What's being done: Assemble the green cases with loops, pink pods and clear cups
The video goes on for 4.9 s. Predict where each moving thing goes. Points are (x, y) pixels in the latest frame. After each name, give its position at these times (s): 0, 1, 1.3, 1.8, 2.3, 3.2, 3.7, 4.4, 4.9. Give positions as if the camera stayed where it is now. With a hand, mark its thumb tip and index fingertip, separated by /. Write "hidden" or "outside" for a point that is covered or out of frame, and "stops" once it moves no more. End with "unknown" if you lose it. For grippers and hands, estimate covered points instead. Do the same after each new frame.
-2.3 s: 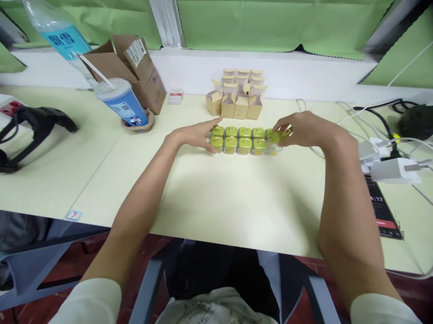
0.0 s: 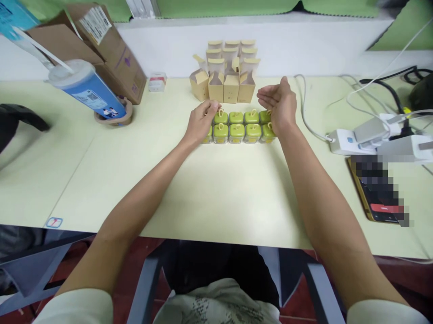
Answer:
green case with loop: (200, 117) (200, 117) (200, 117) (200, 117) (200, 117) (201, 127) (201, 126) (203, 126) (204, 125)
green case with loop: (207, 133) (207, 133) (207, 133) (207, 133) (207, 133) (199, 142) (199, 141) stops
green case with loop: (221, 118) (221, 121) (220, 122) (219, 124) stops
green case with loop: (221, 131) (222, 130) (220, 143) stops
green case with loop: (236, 118) (235, 119) (235, 131) (235, 127) stops
green case with loop: (237, 131) (235, 133) (235, 145) stops
green case with loop: (252, 117) (245, 120) (247, 122) (251, 127) stops
green case with loop: (266, 117) hidden hidden (266, 128) (270, 124) (268, 127) (267, 130) (267, 127) (268, 126)
green case with loop: (269, 131) hidden hidden (268, 144) (271, 141) stops
clear plastic cup: (197, 140) (197, 140) (197, 140) (197, 140) (197, 140) (198, 152) (197, 151) (200, 149) hidden
clear plastic cup: (267, 140) (267, 140) (267, 140) (267, 140) (267, 140) (272, 152) (269, 153) hidden hidden
left hand: (219, 97)/(221, 108) (235, 140)/(234, 115) (234, 153)/(233, 127) (235, 153)/(234, 127) (210, 150)/(198, 109) (209, 157)/(201, 116) (209, 156)/(201, 115) (216, 154)/(202, 116) (220, 153)/(201, 114)
right hand: (296, 60)/(265, 89) (226, 124)/(235, 116) (225, 138)/(232, 126) (267, 96)/(250, 110) (276, 135)/(278, 108) (270, 156)/(272, 118) (262, 158)/(267, 121) (254, 154)/(268, 110) (256, 153)/(277, 104)

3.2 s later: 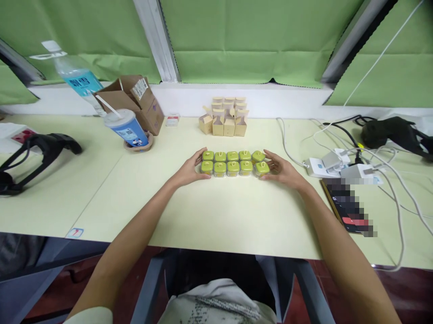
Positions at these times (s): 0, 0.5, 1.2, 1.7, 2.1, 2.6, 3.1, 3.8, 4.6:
left hand: (213, 178)/(208, 146) (213, 177)/(208, 146) (218, 176)/(208, 146) (222, 175)/(207, 145) (222, 174)/(207, 145) (226, 175)/(207, 144) (220, 175)/(208, 144) (213, 178)/(206, 143) (212, 175)/(206, 142)
right hand: (260, 178)/(261, 149) (255, 179)/(258, 151) (248, 176)/(258, 143) (250, 176)/(263, 140) (248, 179)/(264, 141) (243, 178)/(262, 141) (263, 160)/(271, 139) (253, 151)/(256, 144) (204, 151)/(206, 136)

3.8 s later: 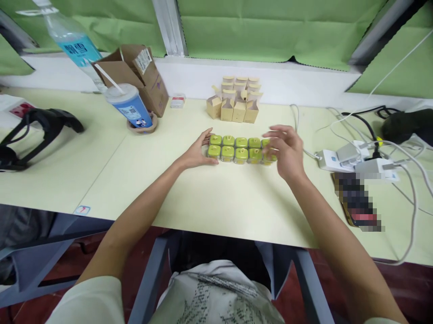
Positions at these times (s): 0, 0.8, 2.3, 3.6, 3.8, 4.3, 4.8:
green case with loop: (216, 140) (214, 140) (212, 146) (209, 176) stops
green case with loop: (214, 151) (213, 152) (223, 162) (218, 187) stops
green case with loop: (229, 140) hidden hidden (227, 138) (225, 139) (226, 135) (232, 168)
green case with loop: (228, 152) (228, 152) hidden (229, 154) (227, 153) (228, 150) (240, 183)
left hand: (218, 164)/(213, 128) (218, 161)/(213, 126) (217, 162)/(214, 129) (223, 162)/(230, 114) (224, 162)/(229, 113) (223, 163)/(230, 115) (211, 181)/(214, 168)
right hand: (265, 137)/(268, 129) (211, 135)/(213, 119) (212, 145)/(210, 147) (225, 141)/(223, 133) (224, 139)/(227, 134) (230, 132)/(229, 131) (236, 165)/(234, 168)

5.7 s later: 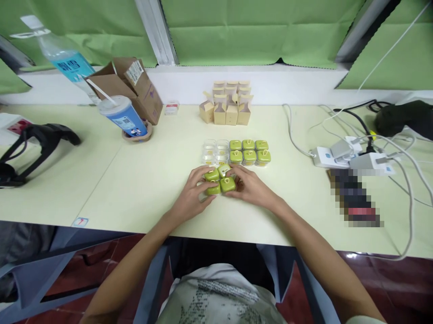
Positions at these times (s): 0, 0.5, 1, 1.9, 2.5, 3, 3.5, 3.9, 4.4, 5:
green case with loop: (235, 145) (235, 145) (235, 145) (234, 145) (234, 145) (247, 168) (243, 176) stops
green case with loop: (236, 157) (236, 157) (236, 157) (236, 159) (237, 158) (253, 184) (243, 189) stops
green case with loop: (248, 144) (248, 144) (248, 144) (248, 144) (248, 144) (248, 144) (248, 144) (250, 144) (250, 143) (255, 135)
green case with loop: (250, 156) (250, 156) (250, 156) (250, 156) (250, 156) (250, 156) (250, 156) (250, 154) (251, 156) (258, 150)
left hand: (215, 193)/(219, 186) (209, 184)/(211, 172) (237, 169)/(241, 125) (237, 167)/(239, 122) (235, 166)/(237, 121) (236, 166)/(240, 124) (240, 167)/(240, 117) (250, 165)/(251, 118) stops
right hand: (225, 194)/(226, 180) (228, 182)/(231, 170) (234, 141)/(236, 137) (233, 145)/(233, 135) (233, 141)/(234, 141) (251, 159)/(250, 163) (261, 144)/(259, 140) (253, 144)/(252, 138) (250, 146)/(248, 137) (261, 130)/(258, 132)

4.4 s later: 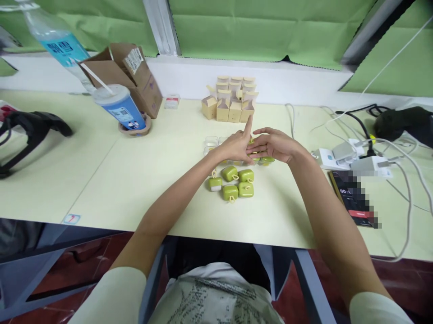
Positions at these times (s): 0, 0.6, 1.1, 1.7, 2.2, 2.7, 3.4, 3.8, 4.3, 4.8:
green case with loop: (252, 142) (259, 134) (261, 172) (261, 179) stops
green case with loop: (253, 155) (261, 149) (263, 187) (262, 196) stops
green case with loop: (265, 145) (265, 145) (265, 145) (265, 145) (268, 147) (271, 139) (278, 185) stops
green case with loop: (267, 159) (267, 159) (267, 159) (267, 159) (269, 157) (271, 153) (284, 201) stops
clear plastic cup: (266, 163) (266, 163) (266, 163) (266, 163) (266, 163) (266, 163) (266, 163) (262, 157) (264, 152) (267, 156)
left hand: (251, 165)/(252, 113) (250, 165)/(253, 114) (251, 166)/(257, 120) (266, 163)/(270, 115) (266, 163)/(269, 117) (263, 165)/(268, 116) (210, 148)/(215, 145) (213, 146)/(219, 150) (213, 145)/(217, 150) unknown
right hand: (253, 145)/(251, 135) (266, 129)/(264, 130) (267, 175)/(264, 173) (275, 142)/(273, 126) (274, 144)/(269, 135) (281, 133)/(279, 134) (308, 160)/(299, 155) (260, 153)/(256, 149) (259, 150)/(255, 146) (256, 160)/(251, 155)

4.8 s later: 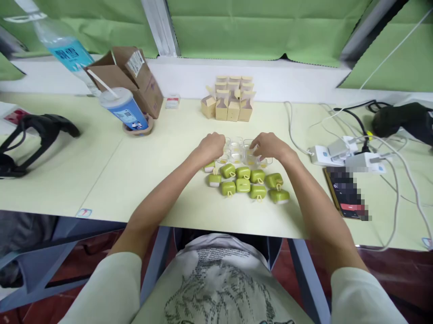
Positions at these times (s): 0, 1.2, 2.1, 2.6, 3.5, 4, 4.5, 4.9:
clear plastic cup: (265, 162) (265, 162) (265, 162) (265, 162) (265, 162) (265, 162) (262, 156) (261, 153)
right hand: (253, 158)/(248, 153) (238, 147)/(233, 145) (248, 145)/(243, 146) (241, 145)/(237, 140) (260, 147)/(249, 145) (251, 148)/(244, 132) (239, 160)/(236, 125) (262, 162)/(260, 124)

